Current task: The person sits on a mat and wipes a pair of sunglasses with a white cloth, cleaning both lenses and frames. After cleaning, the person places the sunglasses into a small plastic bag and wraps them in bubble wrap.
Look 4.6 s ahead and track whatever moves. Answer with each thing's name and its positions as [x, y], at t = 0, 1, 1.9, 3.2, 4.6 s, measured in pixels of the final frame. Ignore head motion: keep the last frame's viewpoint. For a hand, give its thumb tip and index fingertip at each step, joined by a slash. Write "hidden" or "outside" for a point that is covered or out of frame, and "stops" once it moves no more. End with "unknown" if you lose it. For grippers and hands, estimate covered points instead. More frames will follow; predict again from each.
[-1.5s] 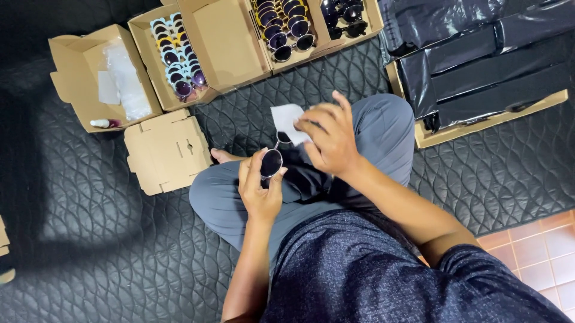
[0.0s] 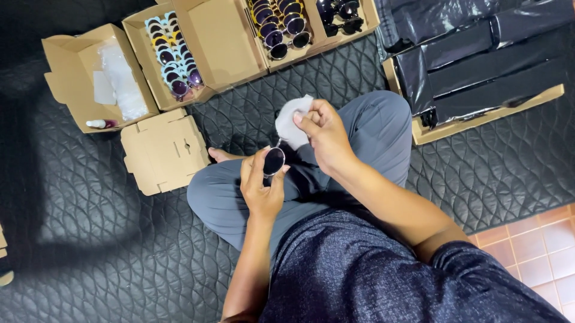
round metal-framed sunglasses: [279, 145] [278, 146] [274, 159] [284, 145] [280, 149]
white cleaning cloth: [292, 122] [287, 119] [284, 130] [302, 132] [291, 120]
right hand: [296, 118]/[303, 108] [288, 114]/[294, 110] [283, 128]/[293, 111] [314, 102]/[304, 113] [291, 138]/[289, 129]

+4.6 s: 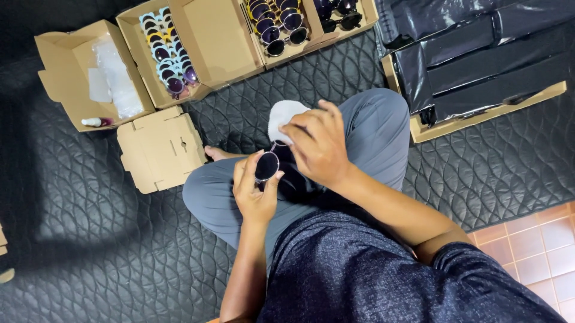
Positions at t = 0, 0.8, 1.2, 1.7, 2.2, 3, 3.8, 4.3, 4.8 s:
round metal-framed sunglasses: [274, 149] [270, 158] [272, 149] [266, 162] [271, 152] [283, 126] [280, 133] [281, 134] [296, 143]
white cleaning cloth: [285, 120] [281, 134] [312, 95] [276, 135] [278, 125] [263, 157] [263, 175] [271, 160] [271, 180]
left hand: [280, 169]/[259, 152] [280, 167]/[259, 150] [278, 170]/[256, 153] [277, 170]/[255, 152] [278, 170]/[257, 153] [272, 168]/[265, 159] [269, 166]/[259, 152] [271, 168]/[263, 160] [277, 176]/[276, 169]
right hand: [284, 139]/[283, 130] [283, 154]/[278, 145] [326, 108]/[320, 119] [279, 161]/[271, 144] [284, 147]/[278, 131] [273, 186]/[262, 169] [278, 203]/[265, 191] [280, 185]/[271, 170] [280, 210]/[270, 190]

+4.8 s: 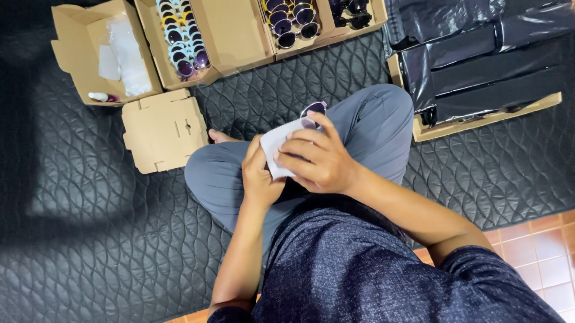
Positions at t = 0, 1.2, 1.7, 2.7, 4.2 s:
round metal-framed sunglasses: [305, 118] [299, 156] [316, 136] [276, 144] [278, 117]
white cleaning cloth: [280, 148] [304, 176] [297, 171] [278, 128] [271, 120]
left hand: [284, 151]/[284, 143] [292, 176]/[285, 159] [301, 165]/[295, 149] [291, 151]/[282, 132] [274, 141]/[265, 125]
right hand: [287, 177]/[278, 160] [307, 201]/[302, 185] [302, 197]/[293, 182] [286, 146]/[281, 136] [272, 139]/[275, 131]

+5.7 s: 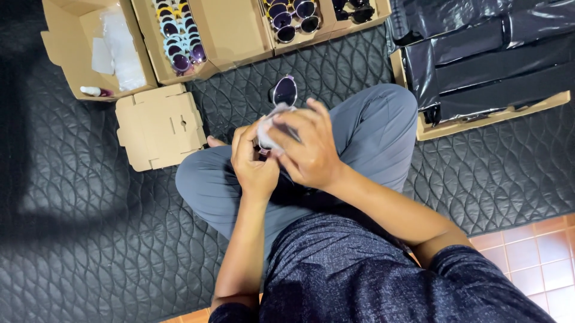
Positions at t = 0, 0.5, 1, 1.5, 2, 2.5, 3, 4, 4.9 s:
white cleaning cloth: [272, 127] [275, 124] [274, 139] [280, 126] [281, 122] [272, 138] [274, 124] [284, 128] [285, 133]
right hand: [272, 152]/[268, 131] [274, 152]/[267, 131] [281, 168]/[269, 148] [282, 150]/[272, 133] [281, 149]/[271, 130] [271, 168]/[260, 152] [281, 153]/[270, 133] [283, 153]/[276, 138] [285, 158]/[281, 143]

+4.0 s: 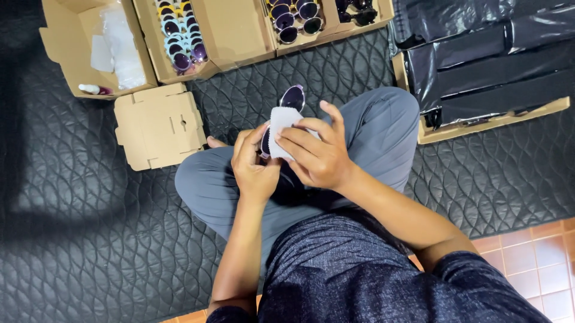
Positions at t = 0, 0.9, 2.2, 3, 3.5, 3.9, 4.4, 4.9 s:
white cleaning cloth: [286, 131] [286, 136] [273, 135] [274, 152] [278, 156] [304, 104] [279, 136] [282, 147]
left hand: [276, 141]/[267, 125] [275, 143]/[269, 125] [274, 142]/[268, 127] [279, 144]/[273, 134] [279, 145]/[267, 128] [288, 145]/[267, 125] [282, 146]/[273, 133] [277, 144]/[268, 126]
right hand: [285, 156]/[277, 141] [287, 162]/[282, 146] [274, 160]/[269, 145] [279, 181]/[268, 162] [285, 180]/[274, 164] [324, 124]/[308, 116] [280, 166]/[276, 148] [280, 169]/[277, 158]

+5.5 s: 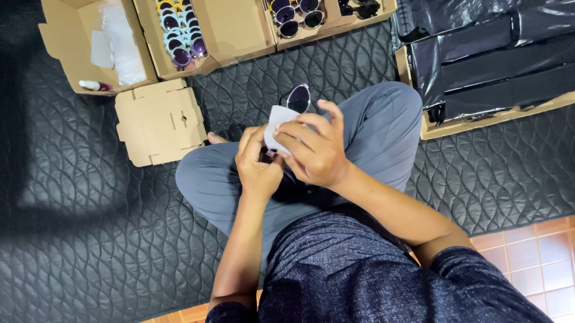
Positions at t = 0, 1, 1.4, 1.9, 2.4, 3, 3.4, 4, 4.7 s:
round metal-framed sunglasses: [288, 114] [280, 121] [283, 115] [284, 114] [279, 117] [283, 117] [281, 118] [281, 139] [279, 142]
white cleaning cloth: [280, 128] [311, 108] [287, 137] [269, 141] [290, 132] [277, 133] [283, 136] [299, 107] [298, 110]
left hand: [282, 141]/[274, 128] [284, 142]/[266, 122] [285, 142]/[264, 122] [277, 143]/[267, 132] [283, 142]/[263, 122] [287, 147]/[268, 129] [284, 144]/[265, 128] [294, 148]/[271, 132] [291, 153]/[270, 135]
right hand: [278, 151]/[275, 136] [341, 103]/[326, 112] [288, 164]/[281, 147] [279, 169]/[267, 149] [311, 132]/[302, 139] [283, 159]/[277, 139] [285, 158]/[281, 143] [296, 138]/[293, 122] [299, 136]/[297, 121]

